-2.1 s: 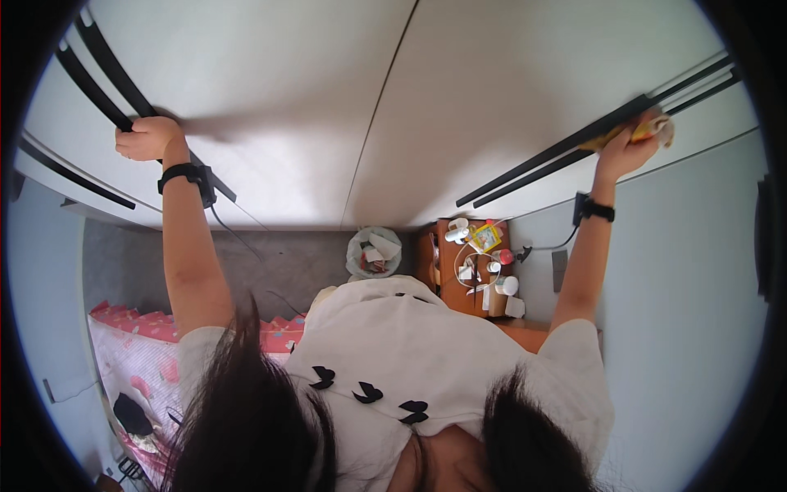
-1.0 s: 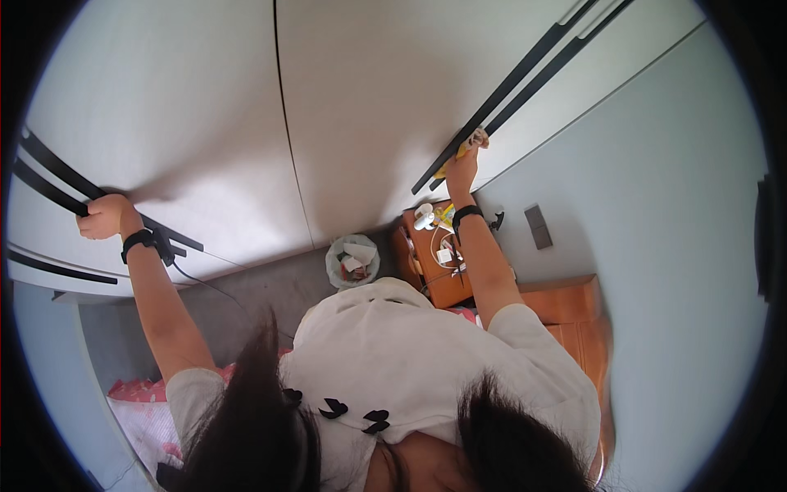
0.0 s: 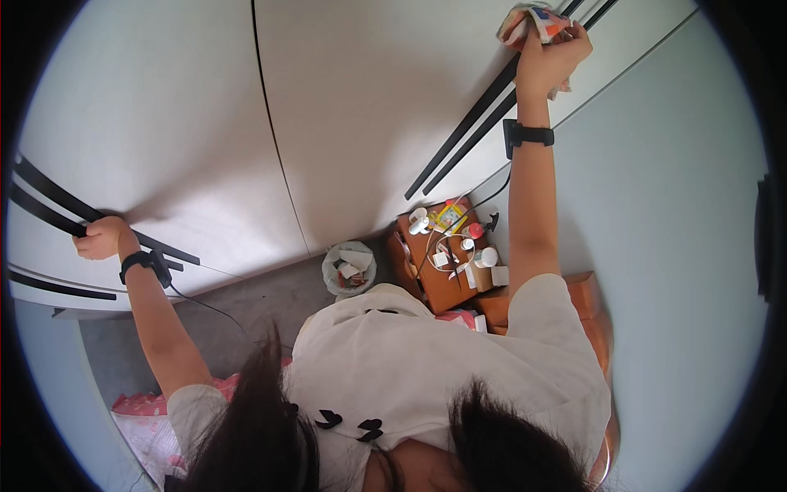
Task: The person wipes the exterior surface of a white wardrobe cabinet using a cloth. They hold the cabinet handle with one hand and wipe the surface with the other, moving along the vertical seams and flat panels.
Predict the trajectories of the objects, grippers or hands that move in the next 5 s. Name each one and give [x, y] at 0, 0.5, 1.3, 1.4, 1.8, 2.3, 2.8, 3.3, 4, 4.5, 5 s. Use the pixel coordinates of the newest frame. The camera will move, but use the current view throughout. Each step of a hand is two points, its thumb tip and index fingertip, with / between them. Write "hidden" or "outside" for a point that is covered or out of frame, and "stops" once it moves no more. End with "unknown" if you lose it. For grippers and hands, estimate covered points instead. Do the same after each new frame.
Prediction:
colorful patterned cloth: [536, 27] [524, 45] [447, 144] [440, 154] [491, 123] [533, 34] [454, 133] [428, 183] [574, 48] [559, 43] [526, 77]
right hand: [534, 19]/[561, 23] [517, 40]/[544, 44] [442, 144]/[460, 140] [436, 155]/[453, 149] [493, 117]/[511, 112] [530, 29]/[558, 34] [451, 134]/[474, 127] [432, 188]/[445, 180] [576, 41]/[593, 45] [565, 33]/[574, 45] [524, 71]/[539, 80]

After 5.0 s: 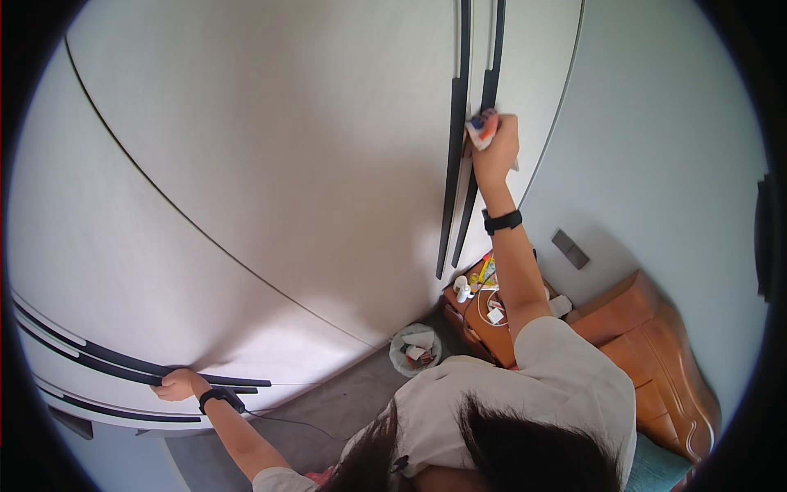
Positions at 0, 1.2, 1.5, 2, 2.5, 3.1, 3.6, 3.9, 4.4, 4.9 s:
colorful patterned cloth: [482, 128] [476, 116] [483, 122] [471, 208] [496, 123] [463, 222] [485, 147] [477, 165] [465, 236] [474, 184]
left hand: [159, 383]/[150, 383] [73, 362]/[71, 364] [64, 357]/[73, 352] [71, 357]/[77, 348] [69, 360]/[76, 353] [75, 348]/[76, 357] [68, 352]/[77, 361] [68, 354]/[78, 364] [68, 355]/[76, 370] [65, 361]/[73, 372]
right hand: [477, 122]/[495, 123] [472, 115]/[488, 102] [483, 117]/[492, 112] [465, 202]/[480, 194] [494, 119]/[507, 110] [461, 221]/[478, 209] [478, 142]/[498, 129] [465, 160]/[487, 150] [464, 232]/[471, 221] [471, 178]/[484, 165]

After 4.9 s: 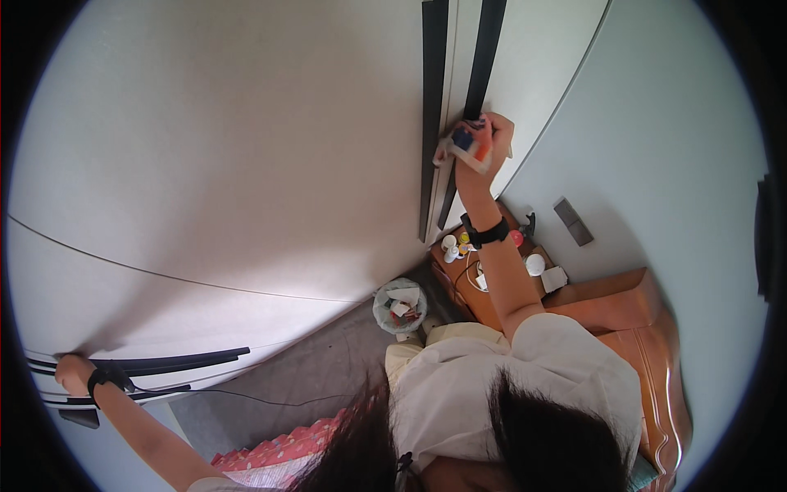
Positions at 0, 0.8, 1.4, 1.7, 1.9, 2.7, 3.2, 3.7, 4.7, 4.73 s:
colorful patterned cloth: [467, 144] [456, 207] [468, 153] [468, 174] [465, 197] [457, 236] [549, 63] [536, 1] [509, 145] [519, 133]
left hand: [62, 359]/[71, 367] [61, 357]/[70, 362] [61, 357]/[69, 368] [62, 359]/[67, 373] [62, 364]/[65, 384] [60, 372]/[65, 385] [59, 352]/[65, 355] [64, 359]/[73, 359] stops
right hand: [464, 136]/[482, 121] [452, 205]/[466, 186] [459, 146]/[483, 125] [453, 164]/[477, 147] [448, 188]/[464, 174] [459, 232]/[464, 218] [556, 62]/[562, 42] outside [513, 149]/[517, 126] [525, 139]/[529, 115]

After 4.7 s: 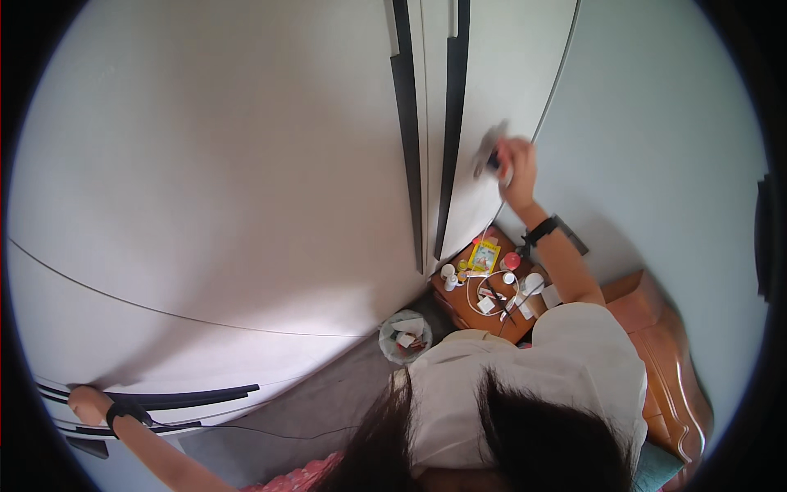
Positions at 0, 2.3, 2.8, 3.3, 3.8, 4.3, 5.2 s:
colorful patterned cloth: [496, 159] [477, 160] outside [486, 8] [479, 114] [468, 194] [471, 207]
right hand: [502, 163]/[503, 141] [476, 162]/[481, 150] outside [482, 22]/outside [455, 136]/[462, 121] [455, 207]/[451, 200] [482, 213]/[478, 205]

